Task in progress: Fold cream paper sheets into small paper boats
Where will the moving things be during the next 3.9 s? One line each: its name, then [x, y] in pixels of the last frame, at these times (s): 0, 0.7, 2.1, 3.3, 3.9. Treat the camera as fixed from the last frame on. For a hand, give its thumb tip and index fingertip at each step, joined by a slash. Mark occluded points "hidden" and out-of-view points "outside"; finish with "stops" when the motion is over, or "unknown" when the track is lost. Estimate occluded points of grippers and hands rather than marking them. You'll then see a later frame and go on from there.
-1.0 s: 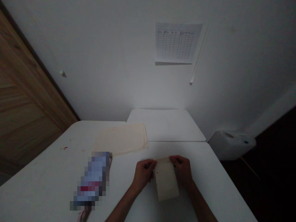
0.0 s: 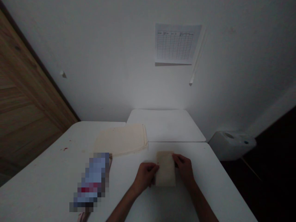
left hand: [160, 165]/[159, 173] [157, 163]/[158, 173] [153, 172]/[157, 166] [154, 178]/[157, 166] [159, 182]/[168, 171]
right hand: [174, 155]/[170, 157] [171, 158]/[169, 159] [172, 166]/[167, 161] [174, 189]/[168, 163] [172, 177]/[167, 166]

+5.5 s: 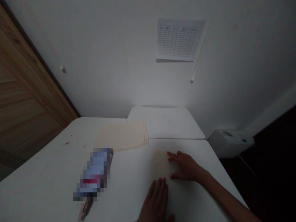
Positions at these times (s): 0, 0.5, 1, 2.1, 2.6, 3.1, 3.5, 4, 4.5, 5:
folded cream paper sheet: [161, 165] [161, 165] [162, 165] [163, 166] [168, 164] [167, 164] [163, 166] [163, 166] [161, 164] [160, 165]
left hand: [172, 217]/[169, 186] [164, 209]/[162, 184] [157, 191]/[162, 177] [155, 166]/[155, 153] [167, 166]/[168, 154] [168, 167]/[166, 153] [159, 167]/[157, 153] [157, 177]/[158, 161] [157, 177]/[158, 173] [159, 179]/[160, 178]
right hand: [173, 180]/[168, 160] [173, 182]/[168, 161] [173, 183]/[168, 159] [173, 182]/[168, 153] [173, 182]/[168, 151] [173, 182]/[168, 151] [173, 181]/[168, 151] [173, 181]/[168, 151] [170, 178]/[169, 170] [170, 177]/[165, 175]

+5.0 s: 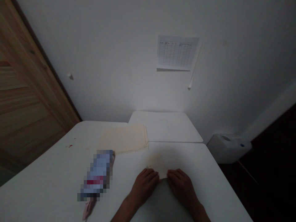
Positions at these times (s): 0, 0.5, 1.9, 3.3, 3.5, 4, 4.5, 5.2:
folded cream paper sheet: [160, 167] [165, 169] [163, 174] [160, 172] [160, 172] [164, 173] [166, 173] [164, 172]
left hand: [160, 180]/[160, 179] [160, 187]/[162, 173] [152, 188]/[162, 182] [153, 181]/[157, 181] [154, 180]/[158, 180] [160, 170]/[161, 171] [161, 167]/[162, 168] [161, 167]/[163, 167]
right hand: [170, 178]/[165, 177] [176, 171]/[175, 171] [172, 173]/[163, 167] [171, 191]/[164, 163] [171, 192]/[164, 162] [172, 189]/[165, 163] [172, 191]/[166, 164] [168, 181]/[166, 168]

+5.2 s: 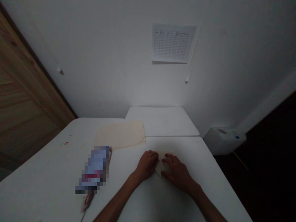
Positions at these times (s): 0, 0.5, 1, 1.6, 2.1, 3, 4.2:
left hand: [157, 160]/[160, 161] [157, 161]/[159, 160] [150, 171]/[153, 172] [142, 175]/[151, 173] [144, 172]/[151, 173] [149, 169]/[152, 170] [151, 165]/[154, 164]
right hand: [164, 173]/[162, 161] [163, 175]/[163, 160] [165, 174]/[164, 166] [166, 177]/[164, 177] [167, 178]/[164, 176] [167, 178]/[164, 174] [167, 180]/[164, 161]

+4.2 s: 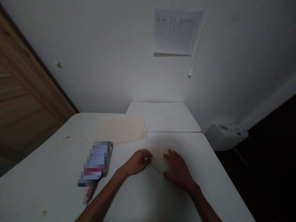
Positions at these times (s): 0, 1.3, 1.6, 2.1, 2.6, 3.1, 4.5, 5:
left hand: [152, 160]/[155, 159] [155, 156]/[157, 155] [157, 158]/[161, 160] [160, 165]/[163, 158] [163, 172]/[162, 157] [159, 165]/[162, 157] [157, 161]/[158, 158] [157, 160]/[157, 160]
right hand: [167, 175]/[165, 156] [167, 174]/[165, 156] [167, 174]/[166, 156] [167, 174]/[165, 156] [171, 170]/[168, 159] [170, 171]/[165, 167] [166, 173]/[163, 174] [164, 173]/[160, 158]

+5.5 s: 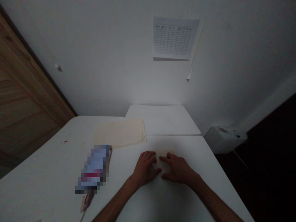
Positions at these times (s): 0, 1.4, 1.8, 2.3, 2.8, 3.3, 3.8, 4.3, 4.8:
left hand: [159, 171]/[158, 163] [142, 156]/[137, 149] [144, 165]/[148, 158] [153, 183]/[159, 175] [140, 165]/[144, 158] [155, 173]/[160, 167] [147, 171]/[149, 162] [150, 172]/[155, 167] [151, 172]/[153, 168]
right hand: [164, 179]/[160, 158] [164, 179]/[160, 158] [164, 179]/[160, 158] [163, 179]/[160, 158] [164, 179]/[161, 158] [163, 180]/[160, 158] [163, 180]/[161, 158] [160, 181]/[158, 159] [170, 160]/[172, 150]

